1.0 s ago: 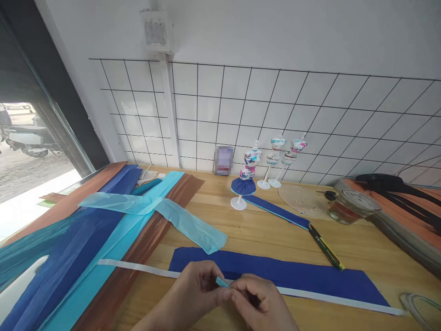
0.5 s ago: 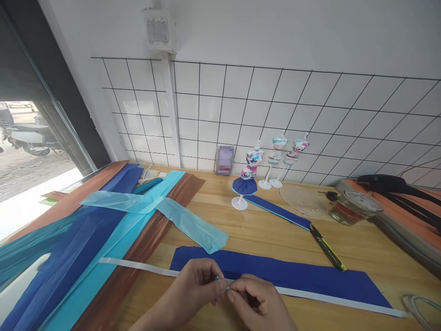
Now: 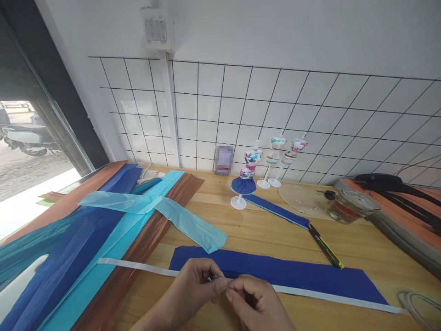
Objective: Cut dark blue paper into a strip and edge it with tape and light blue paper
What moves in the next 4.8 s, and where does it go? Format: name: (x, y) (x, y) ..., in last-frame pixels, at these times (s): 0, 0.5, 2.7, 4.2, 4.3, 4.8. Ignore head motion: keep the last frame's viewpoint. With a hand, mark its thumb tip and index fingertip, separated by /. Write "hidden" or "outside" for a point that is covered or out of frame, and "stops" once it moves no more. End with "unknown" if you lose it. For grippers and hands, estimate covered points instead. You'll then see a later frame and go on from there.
narrow light blue paper strip: (220, 280) (222, 282) (281, 320) (268, 314) (266, 311) (249, 298)
wide pale blue paper strip: (159, 205) (159, 205) (159, 205) (159, 205) (159, 205) (235, 192)
left hand: (230, 281)/(224, 291) (203, 245)/(198, 252) (214, 292)/(216, 288) (216, 292)/(221, 303) (214, 292)/(221, 303) (212, 285)/(218, 293)
right hand: (223, 288)/(225, 309) (229, 290)/(228, 314) (318, 307)/(310, 293) (229, 299)/(229, 314) (230, 298)/(227, 310) (228, 223)/(227, 212)

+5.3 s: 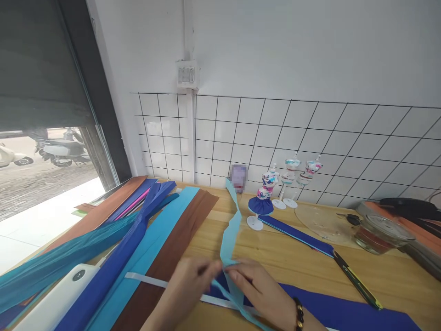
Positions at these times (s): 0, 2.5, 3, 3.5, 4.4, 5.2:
narrow light blue paper strip: (254, 320) hidden hidden outside (312, 327) outside
wide pale blue paper strip: (231, 234) (164, 249) stops
white power bank: (61, 299) (61, 279) (101, 264) (102, 260) (99, 277) (99, 277)
left hand: (222, 268)/(216, 287) (80, 276)/(64, 246) (119, 262)/(100, 244) (133, 250)/(110, 233) (238, 303)/(230, 312) (239, 307)/(228, 319)

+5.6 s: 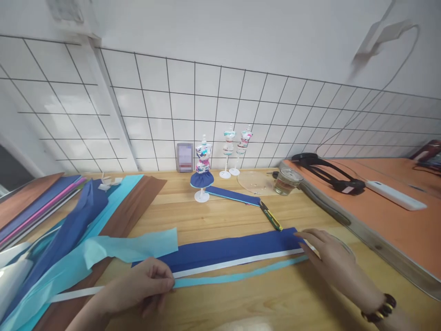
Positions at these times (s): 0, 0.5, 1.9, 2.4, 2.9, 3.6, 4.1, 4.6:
narrow light blue paper strip: (245, 275) (235, 287) hidden hidden (203, 316) stops
wide pale blue paper strip: (93, 250) (93, 250) (43, 300) (40, 296) (31, 304) (43, 293) stops
white tape backing strip: (207, 268) (207, 268) (207, 268) (207, 268) (207, 268) (191, 284) (200, 282) (214, 277)
left hand: (177, 284)/(167, 298) (180, 291)/(173, 313) (110, 235)/(115, 238) (136, 235)/(148, 226) (123, 232)/(132, 226) (81, 236)/(95, 227) (129, 241)/(139, 237) (136, 275)/(140, 254)
right hand: (299, 245)/(293, 238) (198, 289)/(183, 285) unknown

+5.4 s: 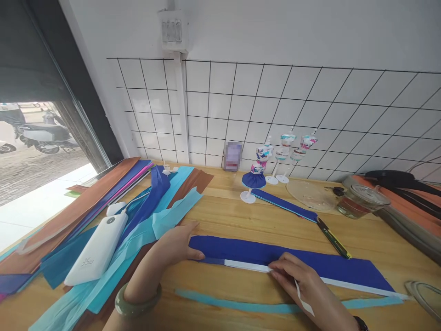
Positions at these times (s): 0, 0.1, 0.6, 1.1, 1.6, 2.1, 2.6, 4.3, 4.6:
white tape backing strip: (296, 275) (300, 275) (311, 278) (324, 279) (333, 281) (321, 275) stops
left hand: (203, 256)/(198, 221) (203, 256)/(199, 221) (204, 253)/(199, 220) (204, 250)/(198, 219) (202, 249)/(198, 219) (203, 251)/(199, 220) (205, 248)/(199, 220) (188, 251)/(188, 220) unknown
right hand: (274, 271)/(269, 276) (280, 273)/(276, 277) (321, 285)/(314, 282) (350, 285)/(351, 291) (351, 277)/(351, 257) (253, 254)/(240, 240) (245, 277)/(238, 247) (329, 285)/(318, 258) (329, 283)/(318, 258)

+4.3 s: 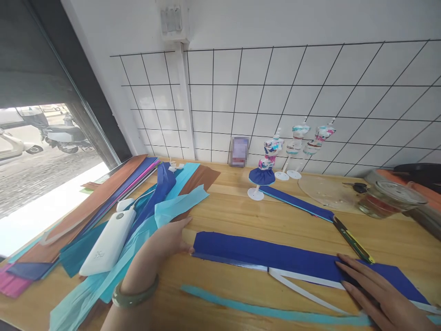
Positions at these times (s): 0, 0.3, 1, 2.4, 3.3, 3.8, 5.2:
narrow light blue paper strip: (283, 315) (283, 315) (283, 315) (307, 309) (286, 316) (279, 304) (269, 284)
right hand: (346, 290)/(334, 260) (346, 288)/(334, 260) (316, 318)/(300, 303) (258, 280)/(258, 297) (240, 272)/(243, 292) (234, 272)/(241, 300) (247, 271)/(236, 275)

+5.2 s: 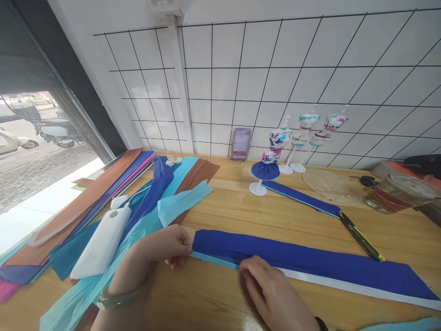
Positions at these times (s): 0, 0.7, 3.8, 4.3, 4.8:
narrow light blue paper strip: (276, 290) (273, 281) (264, 272) stops
left hand: (190, 255)/(185, 261) (191, 255)/(187, 257) (190, 251)/(185, 255) (189, 252)/(185, 255) (190, 251)/(187, 248)

